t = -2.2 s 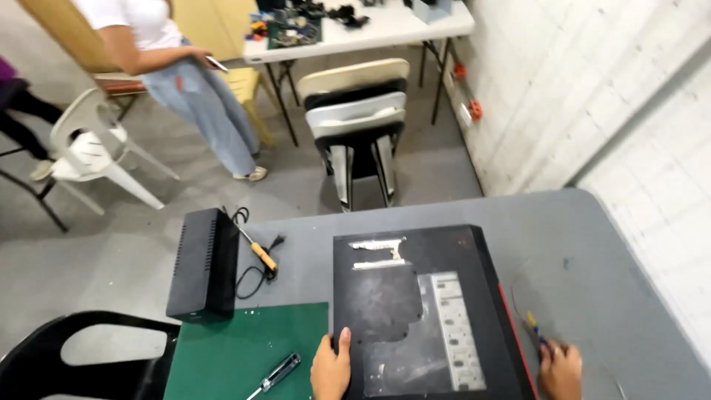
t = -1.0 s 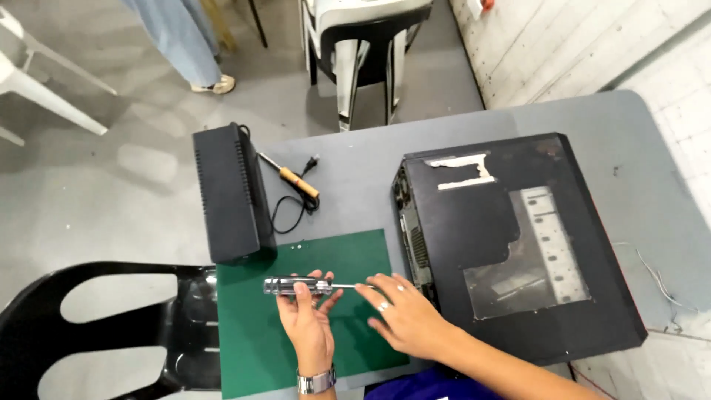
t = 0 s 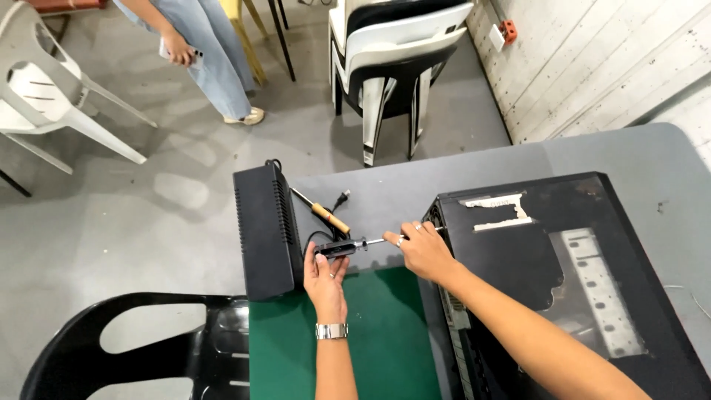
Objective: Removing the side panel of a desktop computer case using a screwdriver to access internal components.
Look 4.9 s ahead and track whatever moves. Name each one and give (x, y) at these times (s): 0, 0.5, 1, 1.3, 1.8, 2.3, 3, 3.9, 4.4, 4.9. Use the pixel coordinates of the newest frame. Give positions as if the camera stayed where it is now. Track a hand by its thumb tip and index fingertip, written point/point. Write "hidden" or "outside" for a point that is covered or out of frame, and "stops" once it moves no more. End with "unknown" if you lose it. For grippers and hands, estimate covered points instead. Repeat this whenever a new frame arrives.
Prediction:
left hand: (319, 257)/(311, 244) (318, 246)/(316, 239) (311, 235)/(311, 228) (306, 227)/(324, 240) (322, 236)/(324, 246) (321, 228)/(314, 218) (318, 234)/(318, 238) (327, 230)/(313, 229) (312, 222)/(322, 238) (324, 241)/(319, 237)
right hand: (406, 241)/(385, 233) (406, 240)/(386, 231) (389, 237)/(382, 232) (394, 238)/(385, 234) (388, 244)/(385, 235) (392, 239)/(385, 230) (391, 241)/(390, 235) (395, 237)/(388, 233) (396, 236)/(391, 231) (398, 243)/(396, 235)

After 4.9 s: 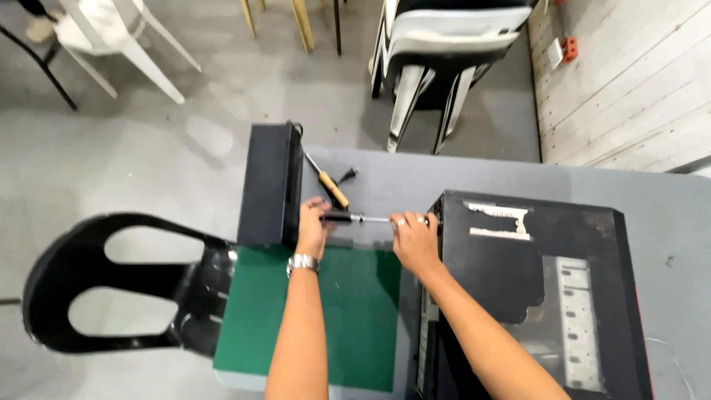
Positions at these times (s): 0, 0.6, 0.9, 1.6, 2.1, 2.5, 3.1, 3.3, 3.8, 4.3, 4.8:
screwdriver with dark handle: (358, 219) (356, 218) (354, 245) (352, 239) (347, 262) (333, 319) (354, 321) (349, 329) (352, 319) stops
black side panel with window: (535, 300) (535, 300) (535, 300) (535, 300) (535, 300) (535, 300) (535, 300) (535, 300) (428, 339) (466, 322) (599, 344)
left hand: (322, 208)/(318, 204) (315, 200)/(315, 208) (312, 236)/(315, 241) (321, 231)/(307, 232) (304, 271)/(310, 279) (311, 340)/(307, 348) (355, 354)/(349, 351) (355, 362)/(350, 357) outside (460, 368)/(433, 343) (530, 346)/(524, 325)
right hand: (391, 227)/(391, 219) (433, 236)/(429, 218) (433, 247)/(425, 227) (434, 247)/(435, 235) (431, 237)/(435, 232) (424, 227)/(434, 223) (372, 272)/(366, 272) (356, 267)/(352, 269) (353, 266)/(340, 261) (606, 302)/(619, 286) (633, 378)/(647, 346)

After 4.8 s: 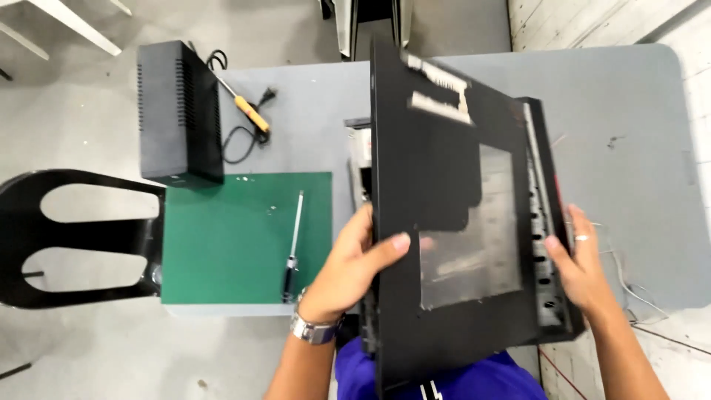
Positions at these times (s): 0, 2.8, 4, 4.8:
black side panel with window: (455, 217) (590, 133) (591, 166) (591, 166)
hard drive: hidden (463, 260) (459, 266) (452, 270)
left hand: (405, 237)/(407, 218) (442, 290)/(435, 264) (446, 291)/(444, 269) (426, 285)/(429, 267)
right hand: (551, 246)/(567, 213) (656, 191)/(654, 198) (536, 270)/(561, 231) (527, 270)/(554, 230)

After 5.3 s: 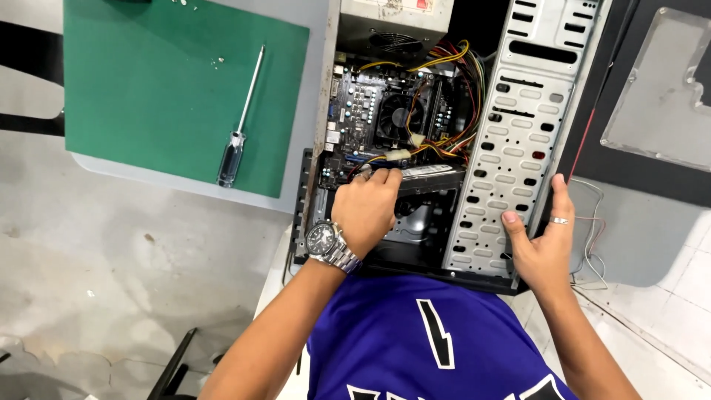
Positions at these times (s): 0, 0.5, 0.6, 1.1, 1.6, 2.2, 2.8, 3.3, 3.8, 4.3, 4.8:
hard drive: (422, 179) (432, 185) (434, 182) (429, 180) (441, 181) (449, 181) hidden hidden hidden hidden hidden
left hand: (386, 197)/(394, 174) (401, 193)/(413, 174) (404, 190)/(415, 173) (405, 187)/(415, 168) (437, 191)/(451, 169) (449, 191)/(466, 157) (302, 159)/(307, 134) (330, 194)/(302, 137) (344, 191)/(333, 154) (429, 180)/(431, 171) (428, 190)/(427, 173)
right hand: (506, 213)/(560, 175) (505, 213)/(559, 177) (505, 213)/(559, 177) (504, 215)/(560, 176) (507, 216)/(558, 178) (508, 214)/(557, 178) (511, 215)/(561, 178) (425, 224)/(423, 210) (413, 219)/(423, 198) (443, 181)/(451, 164) (448, 180)/(453, 167)

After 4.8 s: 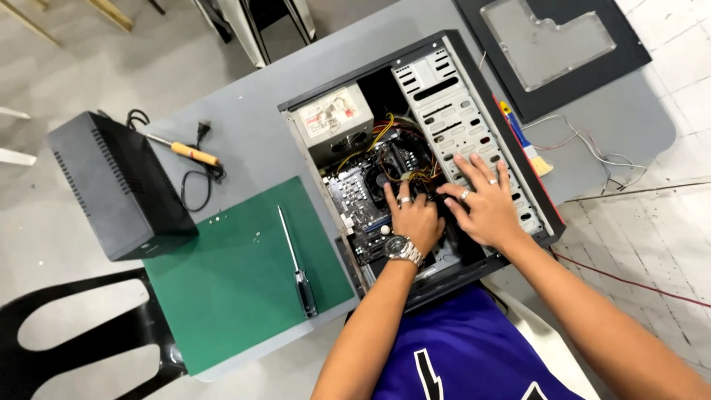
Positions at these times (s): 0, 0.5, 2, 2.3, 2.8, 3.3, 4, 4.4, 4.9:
coiled black data cable: hidden hidden hidden hidden (418, 226) (261, 281) (255, 285) stops
left hand: (438, 218)/(429, 207) (429, 221)/(423, 218) (410, 271)/(401, 275) (409, 272)/(400, 274) (416, 300)/(389, 241) (269, 283)/(259, 299) (323, 190)/(309, 185) stops
right hand: (443, 200)/(440, 190) (444, 201)/(439, 191) (440, 229)/(441, 229) (440, 231)/(444, 233) (421, 230)/(415, 217) (359, 188)/(355, 181) (335, 176)/(341, 175) (334, 164)/(341, 167) (326, 164)/(332, 167)

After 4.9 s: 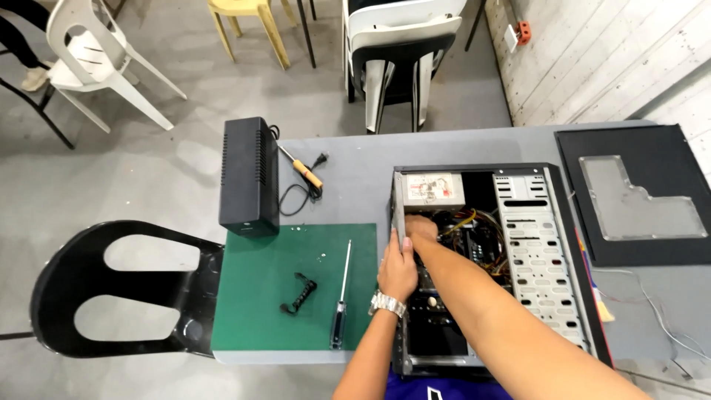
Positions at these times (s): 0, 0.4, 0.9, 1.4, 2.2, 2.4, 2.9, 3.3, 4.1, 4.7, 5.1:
yellow and black power cable: (453, 228) (450, 232) (490, 172) (462, 177) stops
left hand: (406, 236)/(394, 227) (408, 236)/(395, 227) (410, 234)/(396, 227) (412, 236)/(393, 226) (467, 276)/(469, 265) (464, 274)/(459, 260) (468, 226)/(466, 218) (447, 274)/(442, 267) (452, 281)/(459, 258) (468, 289)/(470, 248) (464, 276)/(468, 245)
right hand: (402, 219)/(404, 224) (433, 237)/(431, 235) (492, 139)/(493, 138) (516, 188)/(514, 180) (497, 289)/(501, 277) (493, 284)/(500, 278) (491, 281)/(500, 274) (493, 285)/(502, 279) (465, 262)/(465, 263) (474, 263)/(478, 266) (474, 268)/(482, 270)

